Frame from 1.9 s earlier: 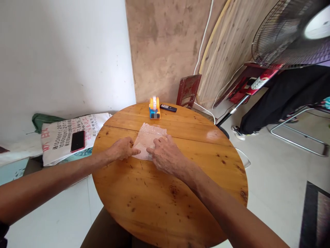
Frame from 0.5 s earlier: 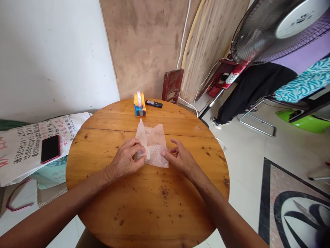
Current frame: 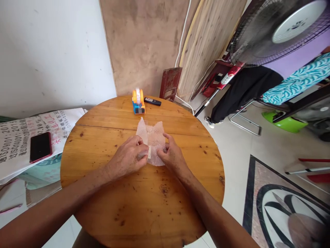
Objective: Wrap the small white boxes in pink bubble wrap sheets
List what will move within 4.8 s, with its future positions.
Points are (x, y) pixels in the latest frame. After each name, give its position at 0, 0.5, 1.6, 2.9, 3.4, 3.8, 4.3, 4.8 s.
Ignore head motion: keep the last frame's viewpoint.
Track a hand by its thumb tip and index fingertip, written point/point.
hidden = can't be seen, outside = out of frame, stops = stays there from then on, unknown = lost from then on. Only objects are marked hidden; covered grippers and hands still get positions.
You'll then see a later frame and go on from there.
left hand: (143, 153)/(146, 154) (146, 154)/(148, 148) (143, 155)/(150, 141) (143, 155)/(154, 148) stops
right hand: (159, 151)/(162, 134) (152, 143)/(158, 130) (165, 135)/(156, 130) (160, 129)/(161, 128) (151, 128)/(156, 130) (149, 127)/(149, 126) (149, 126)/(148, 126) (150, 125)/(151, 114)

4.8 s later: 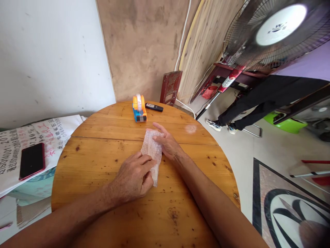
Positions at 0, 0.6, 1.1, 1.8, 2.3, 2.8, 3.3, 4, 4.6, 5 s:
pink bubble wrap sheet: (152, 154) (151, 156) (150, 156) (150, 171) (146, 175) (145, 170) (143, 168) (149, 167) (149, 169) (147, 170)
left hand: (149, 172)/(158, 166) (147, 173)/(157, 164) (147, 169)/(154, 162) (146, 169)/(147, 159) (141, 180)/(149, 167) (143, 168)/(146, 165) (142, 164)/(142, 165) (147, 168)/(151, 160) (148, 173)/(146, 164) (147, 170)/(146, 164)
right hand: (152, 138)/(153, 124) (148, 141)/(150, 125) (151, 144)/(144, 124) (153, 174)/(152, 150) (148, 186)/(145, 165) (147, 167)/(152, 143) (138, 179)/(150, 142) (147, 177)/(155, 142) (149, 170)/(155, 143) (151, 167)/(154, 145)

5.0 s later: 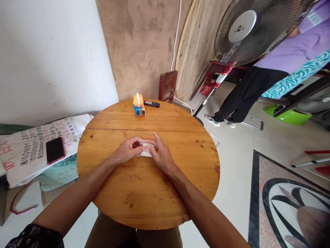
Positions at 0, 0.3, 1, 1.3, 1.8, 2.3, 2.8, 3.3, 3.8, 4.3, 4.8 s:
left hand: (146, 148)/(146, 145) (146, 147)/(147, 143) (147, 149)/(147, 144) (146, 147)/(146, 144) (146, 144)/(147, 141) (146, 143)/(147, 141) (146, 143)/(146, 145) (145, 142)/(146, 144) (144, 144)/(146, 145) (145, 146)/(146, 135) (143, 143)/(144, 132)
right hand: (149, 147)/(151, 131) (150, 146)/(150, 132) (151, 142)/(148, 143) (148, 144)/(146, 145) (149, 145)/(146, 146) (149, 147)/(147, 147) (149, 145)/(146, 147) (149, 145)/(147, 145) (153, 146)/(151, 136) (150, 152)/(149, 136) (149, 151)/(148, 140)

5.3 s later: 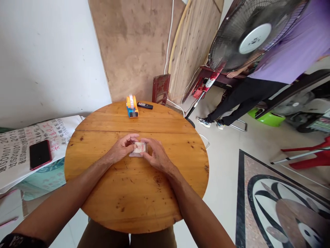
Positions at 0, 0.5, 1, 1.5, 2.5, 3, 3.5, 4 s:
left hand: (138, 146)/(139, 137) (136, 142)/(136, 133) (138, 147)/(139, 137) (138, 147)/(140, 138) (138, 147)/(139, 140) (138, 147)/(139, 141) (138, 148)/(139, 145) (138, 148)/(139, 144)
right hand: (141, 152)/(140, 141) (143, 151)/(141, 141) (140, 150)/(139, 148) (143, 146)/(141, 148) (141, 147)/(141, 149) (140, 148)/(140, 149) stops

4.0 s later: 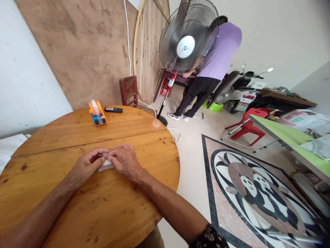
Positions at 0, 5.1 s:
left hand: (108, 158)/(109, 153) (107, 155)/(107, 143)
right hand: (110, 158)/(109, 160) (172, 127)/(171, 130)

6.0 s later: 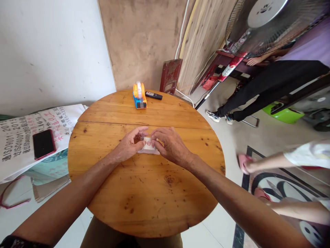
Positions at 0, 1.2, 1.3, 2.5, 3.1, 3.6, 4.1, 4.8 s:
pink bubble wrap sheet: (148, 145) (154, 143) (154, 143) (149, 147) (153, 140) (149, 136) (150, 138) (147, 151)
small white box with red logo: (148, 144) (154, 146) (154, 147) (148, 160) (149, 150) (150, 146) stops
left hand: (147, 143)/(148, 129) (154, 155)/(150, 125) (154, 155)/(151, 125) (141, 139)/(146, 131) (148, 148)/(147, 136) (126, 136)/(128, 135) (138, 139)/(140, 131) (140, 151)/(140, 150)
right hand: (153, 141)/(153, 144) (164, 116)/(164, 121) (165, 116)/(165, 120) (157, 135)/(158, 141) (164, 130)/(167, 135) (169, 129)/(171, 134) (162, 127)/(159, 129) (160, 141)/(165, 146)

